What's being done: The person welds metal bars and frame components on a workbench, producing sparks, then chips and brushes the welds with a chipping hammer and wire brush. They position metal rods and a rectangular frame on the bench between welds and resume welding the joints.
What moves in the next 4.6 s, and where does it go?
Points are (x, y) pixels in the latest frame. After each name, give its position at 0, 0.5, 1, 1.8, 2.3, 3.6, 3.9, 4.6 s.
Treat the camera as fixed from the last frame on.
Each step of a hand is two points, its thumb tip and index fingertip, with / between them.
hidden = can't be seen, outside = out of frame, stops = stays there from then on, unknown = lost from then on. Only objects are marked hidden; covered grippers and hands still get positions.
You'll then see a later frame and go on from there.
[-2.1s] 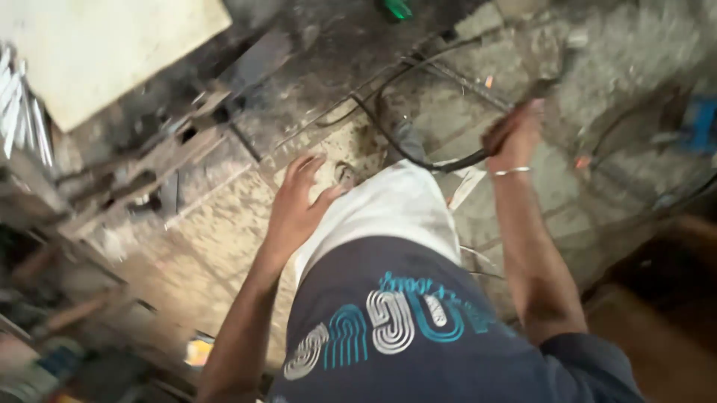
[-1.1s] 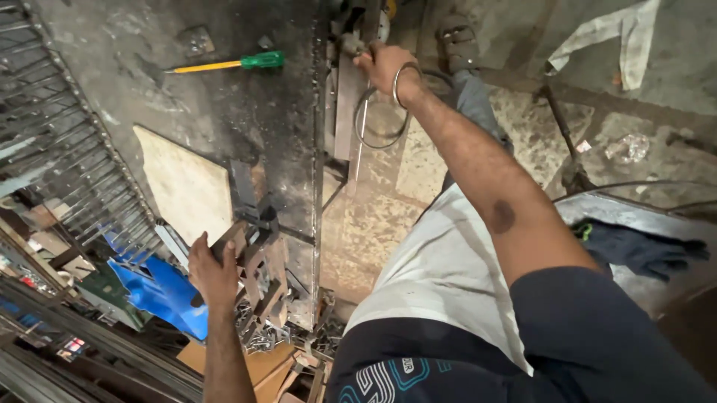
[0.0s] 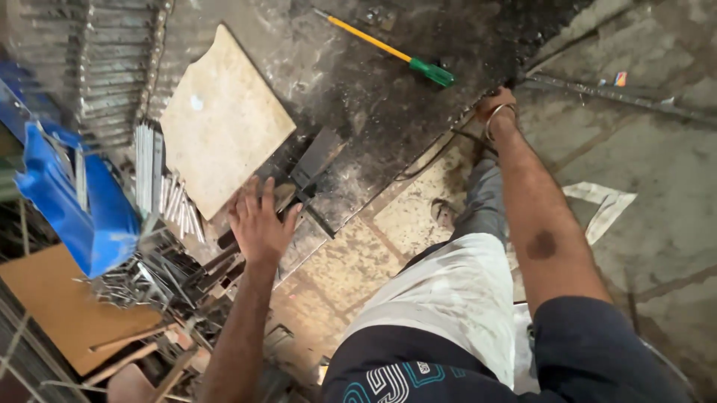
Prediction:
welding torch with black cable: hidden hidden hidden hidden hidden hidden (563, 60) (247, 180)
left hand: (297, 204)/(267, 179) (292, 200)/(260, 172) (288, 202)/(257, 179) (275, 213)/(242, 198) (278, 209)/(245, 195) (310, 229)/(289, 217) (293, 239)/(272, 232) (171, 292)/(161, 293)
right hand: (485, 96)/(487, 94) (478, 126)/(477, 117) (458, 114)/(457, 116) (450, 132)/(449, 129) (456, 132)/(448, 120) unknown

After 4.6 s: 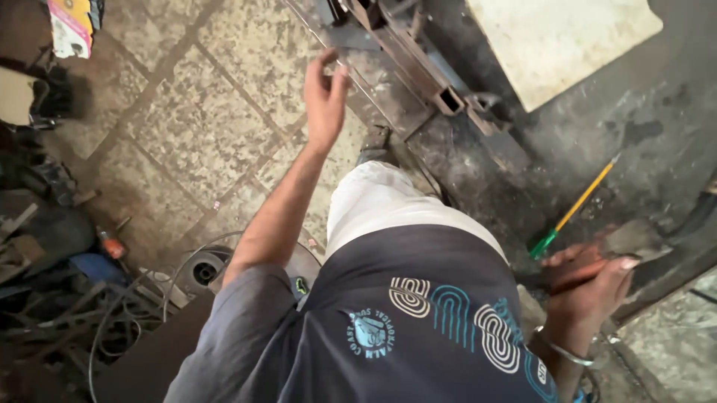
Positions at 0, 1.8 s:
welding torch with black cable: (622, 249) (522, 221)
left hand: (348, 71)/(338, 51) outside
right hand: (635, 264)/(600, 238) (513, 230)/(499, 228)

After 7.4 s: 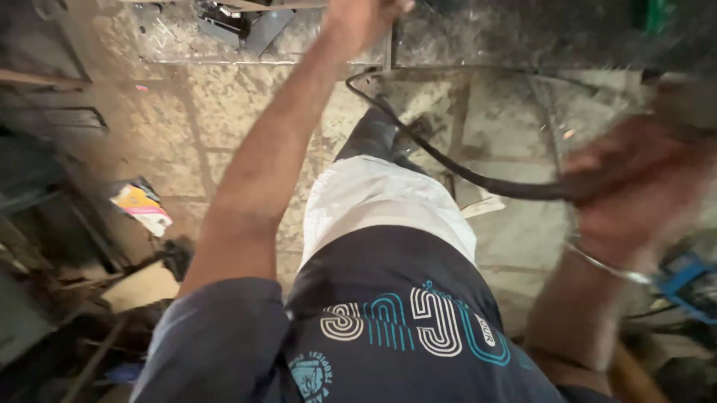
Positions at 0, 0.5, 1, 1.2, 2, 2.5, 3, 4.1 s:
welding torch with black cable: (678, 118) outside outside outside outside hidden hidden outside

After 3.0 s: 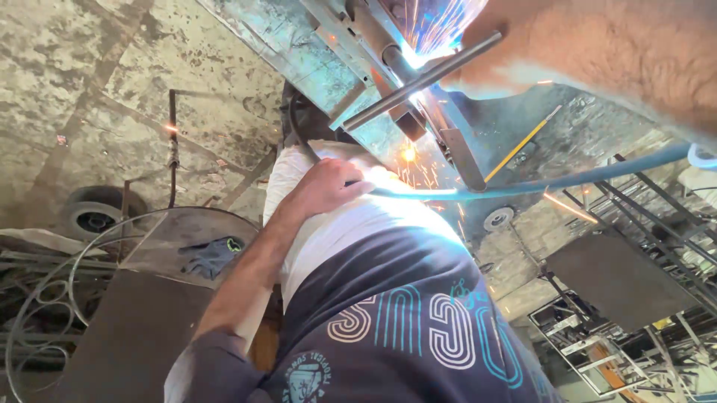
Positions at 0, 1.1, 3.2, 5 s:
left hand: (368, 188)/(355, 189) (367, 186)/(357, 183) (354, 187)/(341, 186) (344, 182)/(338, 173)
right hand: (421, 32)/(442, 17) (508, 52)/(560, 52) unknown

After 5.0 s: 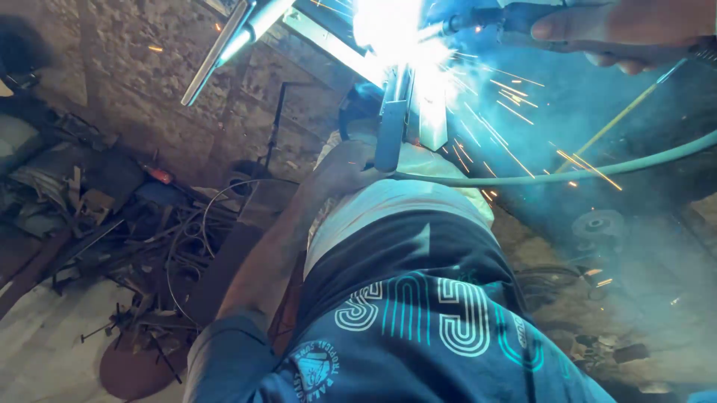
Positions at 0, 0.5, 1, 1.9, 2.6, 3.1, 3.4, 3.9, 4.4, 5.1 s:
welding torch with black cable: hidden hidden hidden (534, 33) (525, 34) (519, 34) (521, 35) (519, 33) (516, 33) (609, 174)
left hand: (388, 173)/(387, 166) (390, 169)/(380, 162) (388, 164)/(374, 160) (383, 155)/(371, 149) (378, 154)/(371, 145) (373, 149)/(364, 143) (375, 148)/(365, 141) (373, 143)/(370, 133) (371, 139)/(361, 130) (354, 80)/(334, 78)

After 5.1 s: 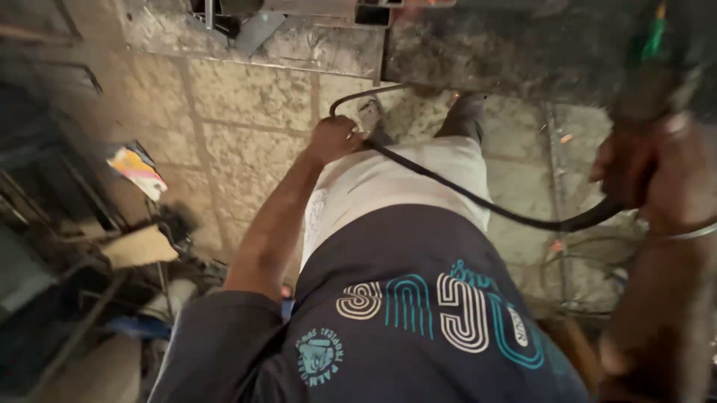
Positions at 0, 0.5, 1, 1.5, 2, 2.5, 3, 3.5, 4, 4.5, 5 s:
welding torch with black cable: (648, 101) (519, 106) (539, 66) (527, 63) (522, 65) (522, 67) (520, 64) (518, 62) (511, 65) stops
left hand: (363, 131)/(349, 137) (475, 65)/(448, 45) (527, 50)/(512, 56) (509, 44)/(493, 53) (504, 45)/(473, 68) (501, 45)/(470, 69) (503, 44)/(475, 67) (490, 49)/(469, 56) (496, 49)/(472, 69) (496, 51)/(473, 71) (494, 54)/(479, 70)
right hand: (680, 117)/(635, 143) (518, 116)/(512, 129) (550, 58)/(531, 82) (538, 52)/(517, 77) (534, 50)/(514, 73) (537, 55)/(516, 77) (535, 53)/(514, 76) (529, 55)/(508, 76) (522, 58)/(501, 78) stops

